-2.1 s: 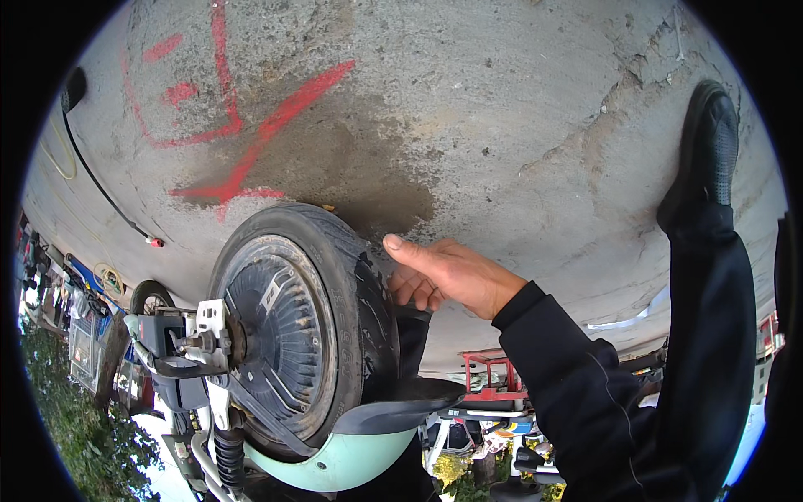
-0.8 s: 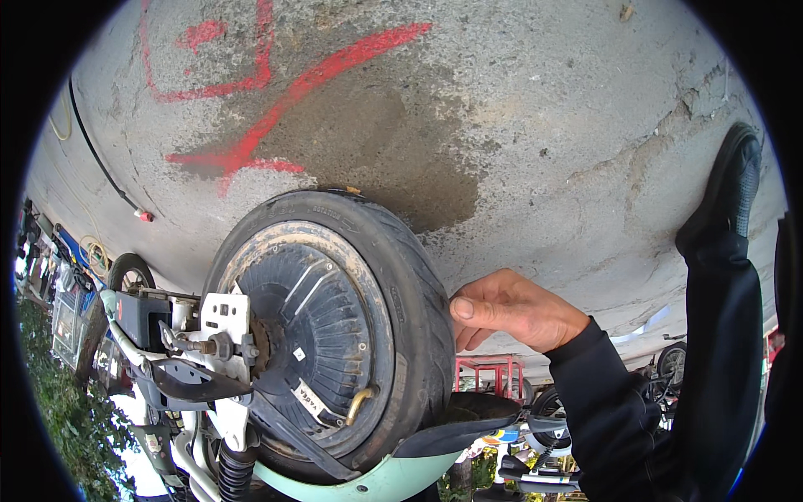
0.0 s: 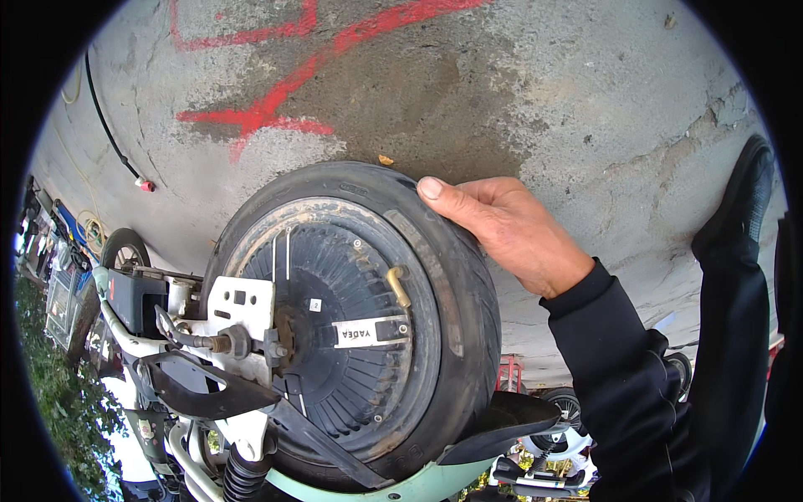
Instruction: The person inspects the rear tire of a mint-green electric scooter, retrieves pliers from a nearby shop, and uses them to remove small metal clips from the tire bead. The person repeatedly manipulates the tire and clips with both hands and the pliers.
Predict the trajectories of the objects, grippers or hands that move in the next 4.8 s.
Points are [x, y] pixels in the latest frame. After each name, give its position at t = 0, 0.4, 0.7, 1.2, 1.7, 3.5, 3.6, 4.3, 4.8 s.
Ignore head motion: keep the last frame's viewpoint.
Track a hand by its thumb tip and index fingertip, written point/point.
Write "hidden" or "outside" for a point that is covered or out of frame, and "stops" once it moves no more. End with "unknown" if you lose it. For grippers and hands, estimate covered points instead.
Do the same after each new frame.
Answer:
scooter rear wheel with black tire: [341, 324] [341, 315] [341, 313] [339, 314] [346, 324] [352, 312] stops
white pump sprayer with grey and teal top: hidden hidden hidden hidden hidden [702, 490] outside outside outside
right hand: [437, 181]/[439, 229] [470, 288]/[492, 297] [451, 296]/[521, 297] [458, 263]/[530, 302] [468, 316]/[502, 343] unknown

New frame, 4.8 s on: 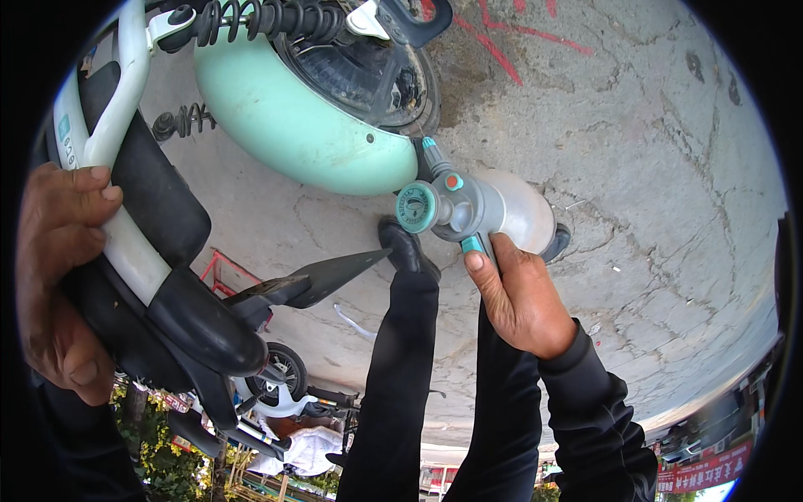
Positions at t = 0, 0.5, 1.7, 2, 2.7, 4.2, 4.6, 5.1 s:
white pump sprayer with grey and teal top: [483, 211] [503, 214] [491, 208] [558, 186] [688, 153] [695, 169] stops
left hand: [111, 398]/[77, 242] [100, 386]/[76, 243] [103, 399]/[73, 253] [113, 391]/[77, 255] [131, 366]/[86, 262] [325, 418]/[323, 413] [211, 380]/[211, 372] [102, 318]/[105, 313]
right hand: [474, 254]/[486, 260] [474, 280]/[505, 277] [468, 268]/[499, 267] [559, 234]/[570, 229] [691, 190]/[685, 191] [570, 396]/[577, 390] [194, 379]/[231, 370] [46, 297]/[45, 291]

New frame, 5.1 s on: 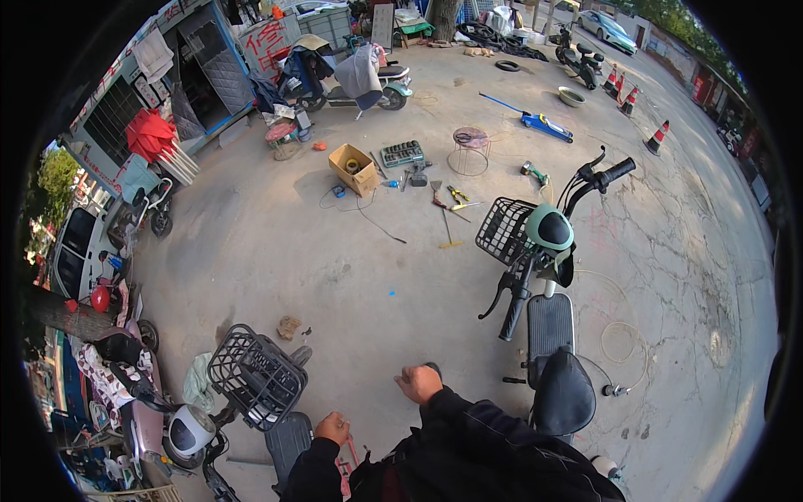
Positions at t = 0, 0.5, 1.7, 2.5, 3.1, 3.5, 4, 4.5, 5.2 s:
yellow-handled pliers: [457, 195] [457, 195] [457, 195] [445, 188] [370, 183] [304, 157] [247, 121] [230, 107] [217, 80]
left hand: [349, 423]/[341, 418] [320, 364]/[317, 369] [307, 224]/[302, 228] [305, 225]/[301, 231] [243, 223]/[241, 227] [204, 215]/[203, 219] [207, 197]/[207, 203] [190, 149]/[190, 151] [199, 115]/[199, 117]
right hand: [395, 379]/[409, 383] [401, 269]/[409, 283] [450, 204]/[451, 206] [450, 189]/[451, 187] [369, 182]/[379, 182] [300, 157]/[310, 156] [244, 122]/[246, 123] [227, 108]/[229, 110] [215, 81]/[215, 82]

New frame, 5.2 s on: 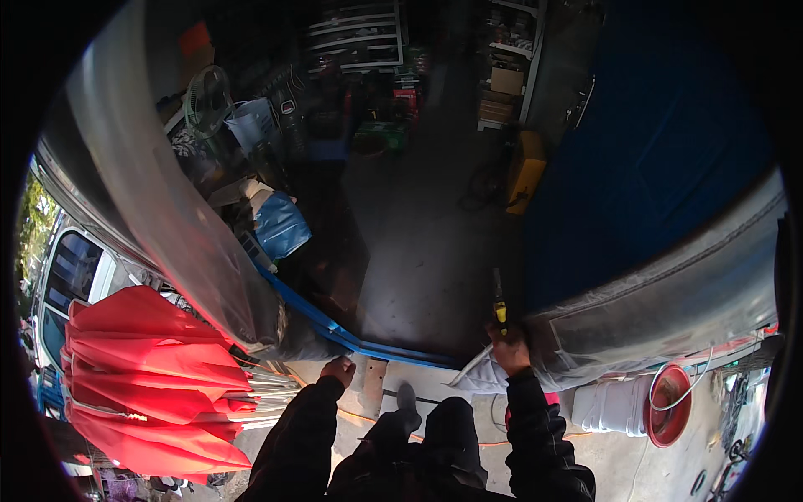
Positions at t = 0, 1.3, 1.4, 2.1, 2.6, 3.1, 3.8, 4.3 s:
yellow-handled pliers: [501, 311] [390, 120] [385, 120] [398, 96] [405, 85] [427, 86] [455, 88] [497, 126]
small metal tire valve: hidden hidden hidden hidden hidden hidden [470, 94] [430, 137]
left hand: [354, 370]/[349, 369] [398, 118]/[401, 122] [393, 117]/[396, 121] [386, 120]/[384, 122] [410, 85]/[409, 84] [419, 83]/[417, 82] [443, 96]/[442, 96] [490, 119]/[489, 118]
right hand: [491, 328]/[491, 328] [472, 92]/[474, 97] [479, 89]/[481, 94] [507, 45]/[510, 47] [511, 50]/[515, 52] [516, 39]/[519, 41] [470, 90]/[470, 95] [430, 137]/[429, 142]

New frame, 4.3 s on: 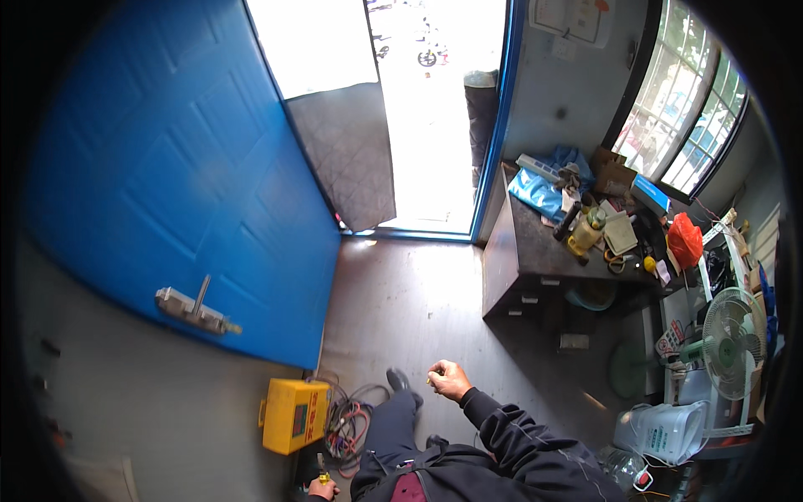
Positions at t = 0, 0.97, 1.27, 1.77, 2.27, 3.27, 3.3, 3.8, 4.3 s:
yellow-handled pliers: [322, 474] [406, 131] [427, 101] [481, 101] [425, 79] [395, 44] [394, 42] [395, 35] [404, 30]
small metal tire valve: [429, 380] hidden hidden hidden [407, 83] [398, 42] [398, 41] [389, 36] [382, 33]
left hand: [331, 483]/[332, 487] [414, 127]/[421, 133] [399, 111]/[402, 120] [354, 134]/[354, 140] [406, 79]/[408, 83] [393, 43]/[398, 43] [393, 42]/[397, 42] [397, 33]/[397, 36] [384, 31]/[383, 34]
right hand: [429, 374]/[430, 374] [413, 142]/[412, 150] [429, 104]/[430, 109] [479, 102]/[477, 105] [424, 80]/[428, 84] [398, 40]/[398, 43] [397, 39]/[397, 42] [394, 36]/[394, 37] [401, 31]/[402, 32]

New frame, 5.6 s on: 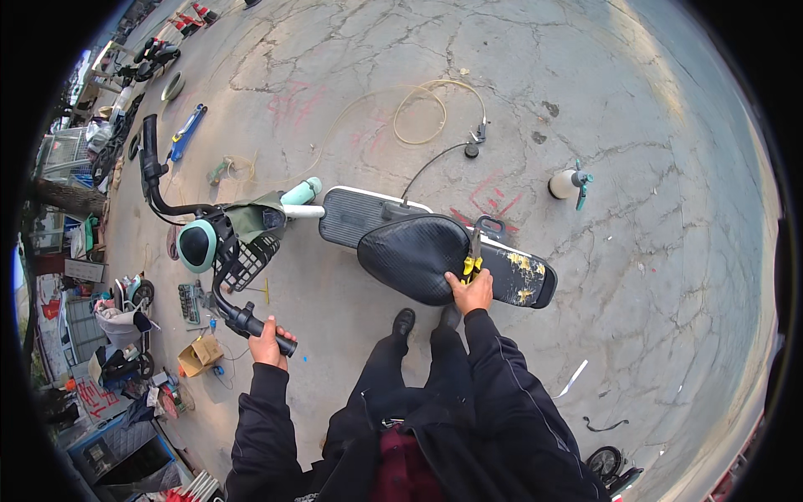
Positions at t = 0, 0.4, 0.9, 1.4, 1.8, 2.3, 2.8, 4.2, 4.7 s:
mint-green electric scooter: [364, 226] [361, 218] [363, 218] [357, 218] [338, 219] [295, 272] [291, 266] [283, 234] [338, 204]
yellow-handled pliers: [473, 260] [487, 227] [492, 225] [504, 229] [484, 230] [207, 233] [255, 346] [251, 383] [336, 324]
left hand: [270, 317]/[271, 326] [207, 276]/[196, 273] [202, 267]/[193, 267] [213, 277]/[205, 281] [246, 331]/[240, 326] [277, 375]/[272, 372] [288, 377]/[287, 375] [336, 440]/[334, 437] [330, 390]/[336, 387]
right hand: [449, 276]/[477, 276] [463, 236]/[493, 240] [466, 235]/[498, 238] [477, 238]/[504, 240] [461, 240]/[486, 238] [212, 249]/[212, 227] [263, 357]/[254, 337] [267, 391]/[261, 371] [348, 343]/[355, 321]

